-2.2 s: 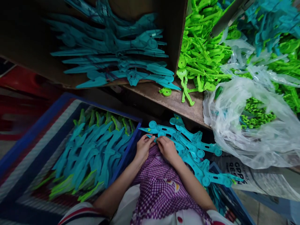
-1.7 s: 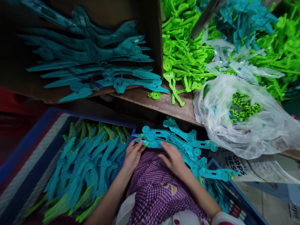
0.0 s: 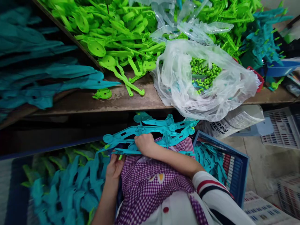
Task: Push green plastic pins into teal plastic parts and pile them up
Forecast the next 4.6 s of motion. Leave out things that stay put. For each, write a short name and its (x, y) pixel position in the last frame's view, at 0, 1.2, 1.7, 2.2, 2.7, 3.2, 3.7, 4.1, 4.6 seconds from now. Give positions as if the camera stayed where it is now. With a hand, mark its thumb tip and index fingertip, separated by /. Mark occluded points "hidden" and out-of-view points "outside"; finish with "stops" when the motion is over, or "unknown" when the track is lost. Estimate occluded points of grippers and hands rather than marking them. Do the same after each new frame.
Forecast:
long teal plastic part: (155, 152) (160, 145) (162, 143) stops
long teal plastic part: (141, 130) (151, 126) (182, 124) (182, 124) (182, 124) (182, 124) (182, 124) (182, 124) (175, 127)
handful of small green pins: hidden hidden hidden hidden (199, 89) (201, 82) (201, 82) (172, 120) hidden
right hand: (138, 142)/(138, 142) (192, 130)/(192, 127) (194, 131)/(191, 127) (195, 127)/(192, 123) (199, 121)/(194, 118) (203, 76)/(204, 76) (218, 77)/(216, 77) (198, 129)/(197, 128) (183, 134)/(180, 132)

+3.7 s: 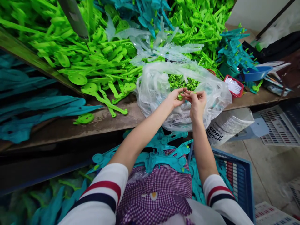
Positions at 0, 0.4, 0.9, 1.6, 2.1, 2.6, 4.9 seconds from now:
long teal plastic part: (159, 141) (159, 141) (160, 143) (160, 142) (160, 141) (160, 141) (115, 157)
handful of small green pins: (180, 96) (155, 138) hidden hidden hidden hidden hidden
left hand: (186, 87)/(186, 88) (166, 137)/(167, 138) (156, 143)/(156, 140) (159, 139)/(156, 139) stops
right hand: (193, 91)/(192, 91) (183, 143)/(183, 141) (172, 149)/(169, 147) (170, 148)/(166, 146) (168, 149)/(163, 147) (168, 146)/(165, 142) (130, 155)/(130, 155)

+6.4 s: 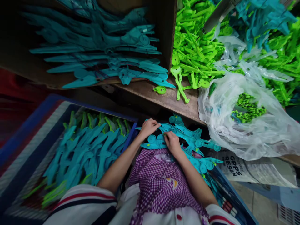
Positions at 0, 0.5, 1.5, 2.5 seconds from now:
long teal plastic part: (173, 153) (173, 153) (173, 153) (193, 160)
long teal plastic part: (178, 134) (178, 133) (169, 134) (196, 141)
left hand: (160, 124)/(158, 127) (159, 124)/(158, 128) (147, 128)/(145, 129) (138, 129)/(141, 115)
right hand: (165, 136)/(163, 134) (164, 138)/(162, 135) (184, 141)/(187, 137) (205, 180)/(205, 158)

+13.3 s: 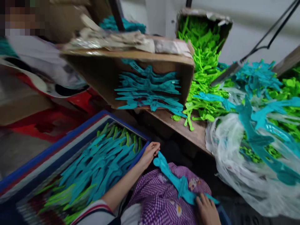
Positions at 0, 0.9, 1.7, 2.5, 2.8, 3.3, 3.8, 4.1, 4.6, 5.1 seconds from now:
long teal plastic part: (182, 186) (183, 185) (182, 184) (184, 181) (181, 171) (183, 171) (177, 172) (181, 175) stops
left hand: (160, 146)/(159, 145) (153, 148)/(153, 149) (169, 150)/(168, 152) (166, 150)/(165, 152) (154, 147)/(156, 146) (196, 159)/(197, 157) (203, 186)/(202, 184) (207, 186)/(205, 186) stops
right hand: (196, 205)/(192, 200) (179, 155)/(177, 155) (174, 154)/(172, 155) (169, 157)/(170, 150) (169, 161)/(168, 155) (200, 169)/(197, 166) (226, 197)/(223, 197) (219, 192)/(217, 190) (211, 188)/(209, 185) (208, 187)/(204, 184)

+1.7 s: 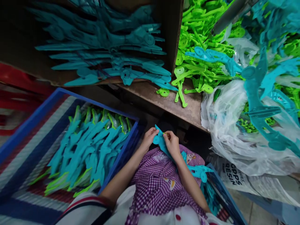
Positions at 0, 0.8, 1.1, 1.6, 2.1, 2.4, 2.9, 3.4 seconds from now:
long teal plastic part: (177, 159) (179, 156) (175, 151) (177, 151) (171, 149) (175, 151) stops
left hand: (159, 130)/(159, 132) (156, 130)/(156, 131) (140, 131)/(143, 127) (191, 137)/(192, 133) (197, 157)/(195, 154) (200, 155)/(198, 155) stops
right hand: (165, 134)/(164, 134) (160, 137)/(160, 131) (160, 145)/(158, 138) (195, 146)/(192, 143) (217, 161)/(214, 161) (211, 159)/(209, 156) (204, 157)/(202, 154) (202, 156)/(198, 154)

